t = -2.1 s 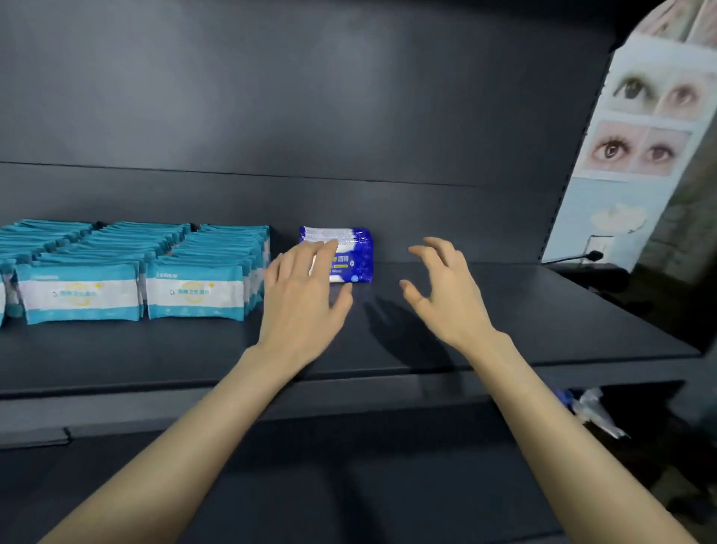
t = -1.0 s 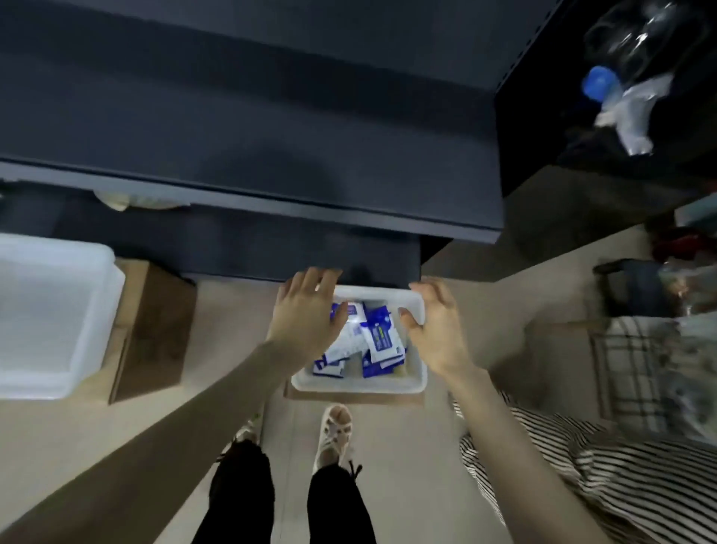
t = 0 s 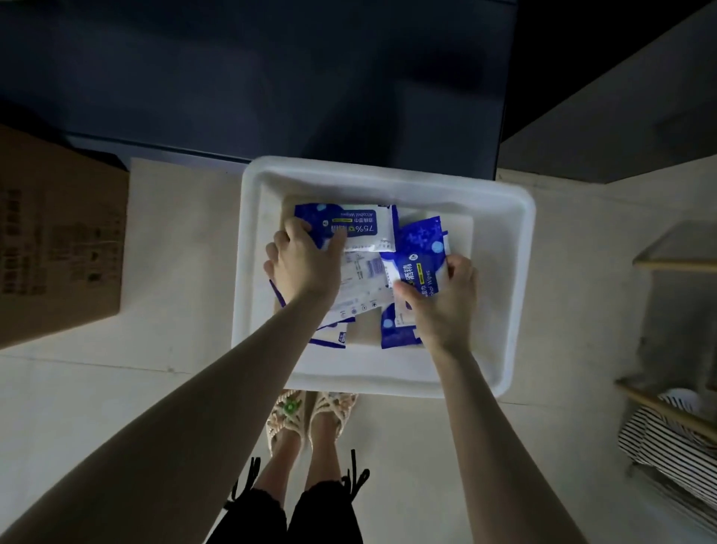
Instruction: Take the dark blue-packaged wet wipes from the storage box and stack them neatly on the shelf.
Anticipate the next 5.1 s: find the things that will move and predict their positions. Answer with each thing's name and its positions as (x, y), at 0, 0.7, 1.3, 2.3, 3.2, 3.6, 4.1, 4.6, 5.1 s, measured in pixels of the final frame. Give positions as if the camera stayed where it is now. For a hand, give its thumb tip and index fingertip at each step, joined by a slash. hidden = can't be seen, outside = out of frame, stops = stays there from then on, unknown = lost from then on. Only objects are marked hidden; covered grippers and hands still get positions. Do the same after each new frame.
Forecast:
dark blue wet wipes pack: (347, 227) (314, 269) hidden hidden hidden hidden hidden hidden hidden
dark blue wet wipes pack: (417, 267) (432, 318) hidden hidden hidden hidden hidden hidden hidden
left hand: (338, 228)/(302, 227) (293, 274)/(275, 276) unknown
right hand: (394, 281)/(436, 261) (425, 312)/(442, 304) unknown

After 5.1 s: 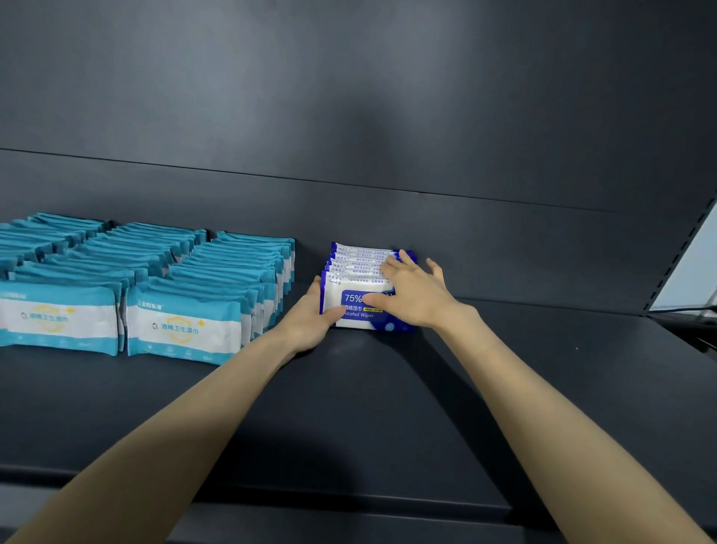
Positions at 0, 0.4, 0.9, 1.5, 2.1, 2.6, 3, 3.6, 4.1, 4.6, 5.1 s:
left hand: (343, 308)/(339, 276) (344, 307)/(329, 280) (339, 297)/(330, 281) (341, 294)/(326, 260) (671, 494)/(593, 397) outside outside outside outside outside outside
right hand: (364, 292)/(380, 269) (367, 296)/(376, 257) (366, 296)/(377, 255) (390, 289)/(400, 243) outside/(708, 393) outside outside outside outside outside outside

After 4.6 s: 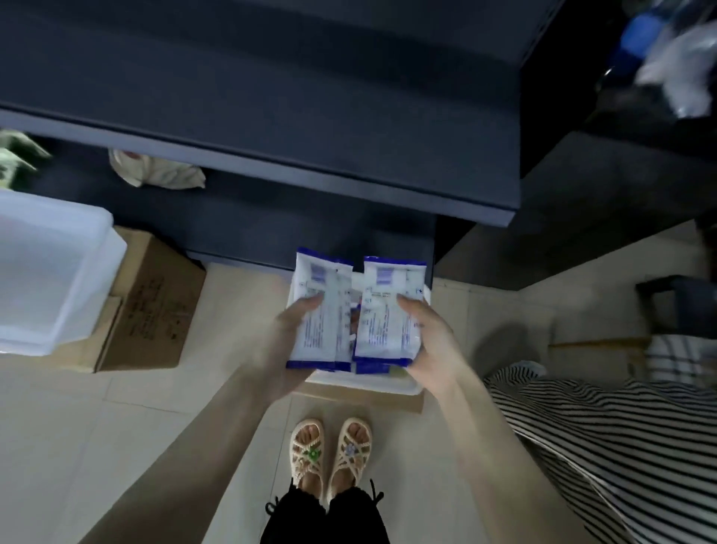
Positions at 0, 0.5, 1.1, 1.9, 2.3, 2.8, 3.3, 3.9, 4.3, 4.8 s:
dark blue wet wipes pack: (322, 311) (133, 83) hidden hidden hidden hidden hidden hidden hidden hidden
dark blue wet wipes pack: (390, 312) (332, 100) hidden hidden hidden hidden outside outside outside outside
left hand: (332, 300)/(345, 298) outside/(255, 114) unknown
right hand: (391, 298)/(380, 289) outside/(315, 88) unknown

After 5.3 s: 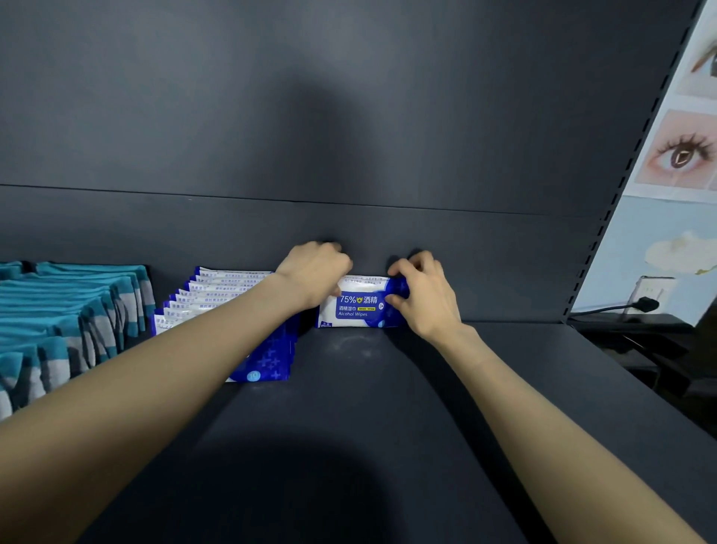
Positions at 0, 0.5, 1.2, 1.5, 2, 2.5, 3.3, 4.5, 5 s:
dark blue wet wipes pack: (362, 303) (362, 303) (368, 351) stops
left hand: (341, 283)/(336, 266) (335, 278)/(337, 268) (370, 269)/(366, 228) (488, 454)/(468, 366) outside outside outside outside unknown
right hand: (391, 293)/(394, 270) (393, 291)/(396, 269) (435, 292)/(443, 256) (574, 427)/(575, 355) outside outside outside outside unknown

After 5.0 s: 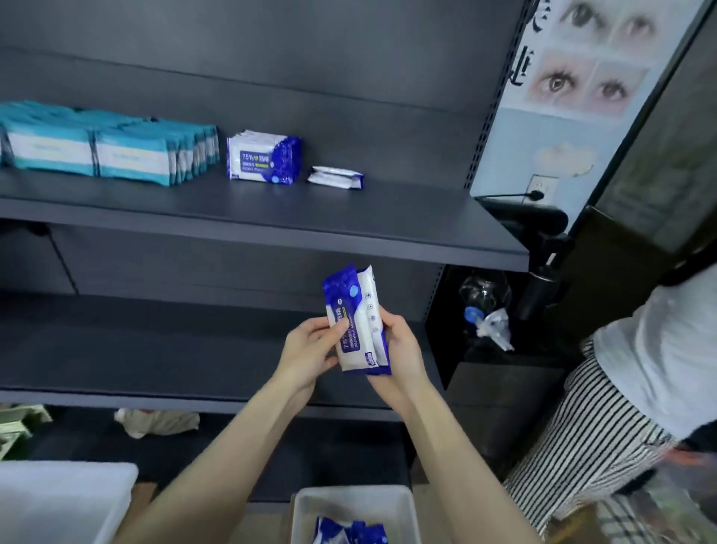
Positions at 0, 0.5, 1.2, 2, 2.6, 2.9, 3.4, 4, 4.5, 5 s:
dark blue wet wipes pack: (337, 172) (337, 172) (337, 172) (337, 172) (340, 171) (344, 151) hidden hidden hidden hidden
dark blue wet wipes pack: (335, 181) (335, 181) (335, 181) (335, 181) (339, 180) (338, 161) hidden hidden hidden hidden
dark blue wet wipes pack: (347, 320) (349, 213) (331, 160) (342, 166) (357, 166) (344, 163) (311, 156) hidden hidden hidden
dark blue wet wipes pack: (374, 320) (396, 220) (370, 176) (374, 180) (388, 181) (374, 178) (335, 168) stops
left hand: (346, 322)/(343, 322) (340, 207)/(334, 208) (326, 152)/(331, 150) (342, 152)/(340, 159) (339, 180)/(339, 173) (341, 149)/(333, 147) (328, 149)/(322, 146) (319, 162)/(319, 146) (322, 161)/(315, 145) (324, 159)/(323, 139)
right hand: (370, 315)/(344, 308) (382, 216)/(399, 201) (369, 179)/(374, 161) (374, 184)/(375, 167) (386, 185)/(388, 167) (373, 179)/(373, 163) (339, 166)/(350, 143) (341, 171)/(351, 141) (342, 170)/(353, 140) (341, 167)/(358, 148)

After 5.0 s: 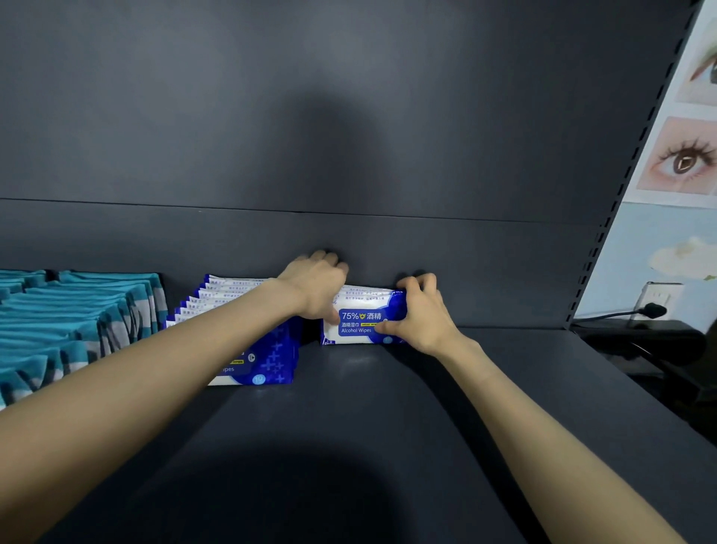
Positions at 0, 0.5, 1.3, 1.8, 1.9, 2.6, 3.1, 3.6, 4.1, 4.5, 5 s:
left hand: (343, 314)/(338, 277) (345, 317)/(337, 288) (340, 315)/(342, 285) (367, 274)/(367, 223) (386, 300)/(386, 236) outside outside outside outside outside outside
right hand: (374, 324)/(395, 284) (379, 325)/(397, 284) (379, 328)/(388, 273) (427, 284)/(440, 239) (456, 299)/(468, 250) outside outside outside outside outside outside

